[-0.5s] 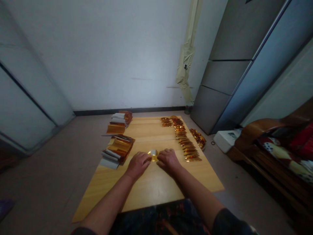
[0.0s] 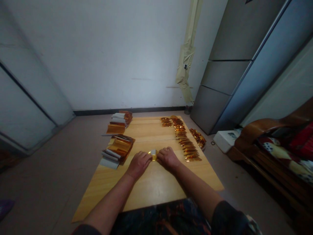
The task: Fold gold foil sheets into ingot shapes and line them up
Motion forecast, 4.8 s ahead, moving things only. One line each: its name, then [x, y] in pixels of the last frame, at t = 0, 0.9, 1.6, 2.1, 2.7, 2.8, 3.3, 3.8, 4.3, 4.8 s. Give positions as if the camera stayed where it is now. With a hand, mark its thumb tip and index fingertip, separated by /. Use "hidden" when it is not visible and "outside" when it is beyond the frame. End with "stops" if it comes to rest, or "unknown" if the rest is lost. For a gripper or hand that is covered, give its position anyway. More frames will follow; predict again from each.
left hand: [151, 159]/[152, 159] [148, 157]/[151, 155] [146, 153]/[149, 149] [146, 153]/[149, 150] [147, 152]/[149, 151] [147, 152]/[149, 151] [146, 152]/[149, 151] [148, 152]/[150, 153] [151, 153]/[152, 155] [149, 158]/[151, 159]
right hand: [156, 159]/[158, 158] [158, 156]/[158, 156] [157, 150]/[159, 152] [158, 150]/[159, 151] [159, 149]/[159, 150] [159, 150]/[159, 151] [158, 149]/[159, 150] [159, 149]/[159, 150] [158, 151]/[156, 151] [157, 151]/[155, 152]

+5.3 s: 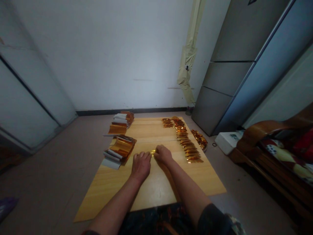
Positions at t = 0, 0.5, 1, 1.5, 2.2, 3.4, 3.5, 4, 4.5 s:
left hand: [149, 160]/[153, 155] [151, 162]/[154, 155] [152, 162]/[153, 155] [151, 162]/[152, 155] [150, 162]/[152, 155] [149, 163]/[148, 158] stops
right hand: [155, 153]/[156, 153] [160, 153]/[158, 152] [163, 150]/[161, 149] [158, 152]/[156, 153] [152, 153]/[149, 152] [154, 150]/[153, 149] [153, 151]/[152, 150] [150, 156]/[151, 152] [157, 155]/[154, 152]

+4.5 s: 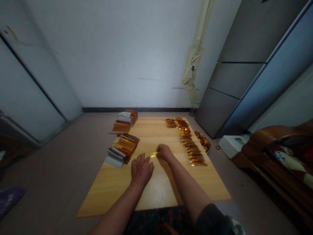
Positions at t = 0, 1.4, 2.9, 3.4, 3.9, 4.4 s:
gold foil sheet: [153, 155] [160, 154] [157, 154] stops
left hand: [150, 162]/[149, 157] [159, 160]/[160, 153] [153, 152]/[154, 150] stops
right hand: [159, 155]/[157, 152] [164, 155]/[163, 156] stops

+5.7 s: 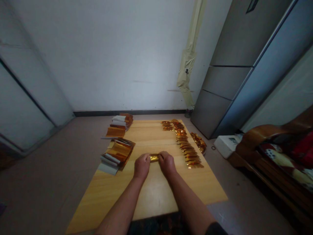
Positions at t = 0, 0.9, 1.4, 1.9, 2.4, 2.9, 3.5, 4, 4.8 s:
left hand: [149, 156]/[152, 154] [147, 154]/[148, 152] [149, 157]/[145, 146] [149, 158]/[144, 146] [148, 158]/[145, 146] [149, 158]/[144, 146] [147, 155]/[148, 150] [147, 156]/[150, 151] [145, 155]/[146, 148]
right hand: [160, 155]/[157, 158] [160, 157]/[157, 154] [156, 157]/[156, 162] [156, 158]/[156, 162] [157, 157]/[157, 161] [157, 158]/[157, 160] [151, 153]/[150, 157] [151, 154]/[151, 158] [157, 162]/[157, 157]

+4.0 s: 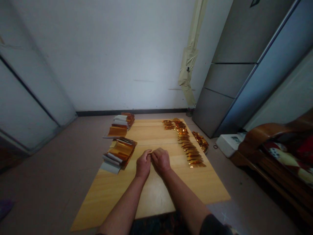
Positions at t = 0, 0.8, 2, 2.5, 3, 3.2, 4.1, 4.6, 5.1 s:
gold foil sheet: [151, 153] [154, 158] [153, 157] [153, 157] [153, 155] [154, 153] [154, 155] [154, 156] [158, 149]
left hand: [148, 155]/[152, 151] [147, 155]/[147, 147] [153, 158]/[145, 145] [153, 159]/[145, 145] [153, 157]/[145, 144] [152, 155]/[144, 143] [152, 156]/[149, 142] [152, 156]/[148, 143] [157, 157]/[148, 144]
right hand: [152, 153]/[153, 158] [159, 161]/[158, 156] [159, 156]/[159, 160] [160, 156]/[159, 160] [160, 156]/[159, 160] [160, 156]/[159, 161] [157, 153]/[157, 158] [156, 155]/[157, 159] [158, 147]/[157, 153]

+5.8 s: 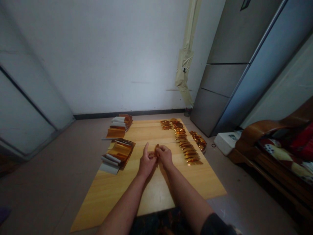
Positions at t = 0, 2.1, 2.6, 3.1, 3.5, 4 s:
gold foil sheet: [157, 151] hidden hidden [167, 131] stops
left hand: [157, 156]/[148, 143] [151, 165]/[144, 152] [151, 165]/[144, 152] [151, 165]/[146, 152] [133, 151]/[134, 153] [129, 155]/[125, 155]

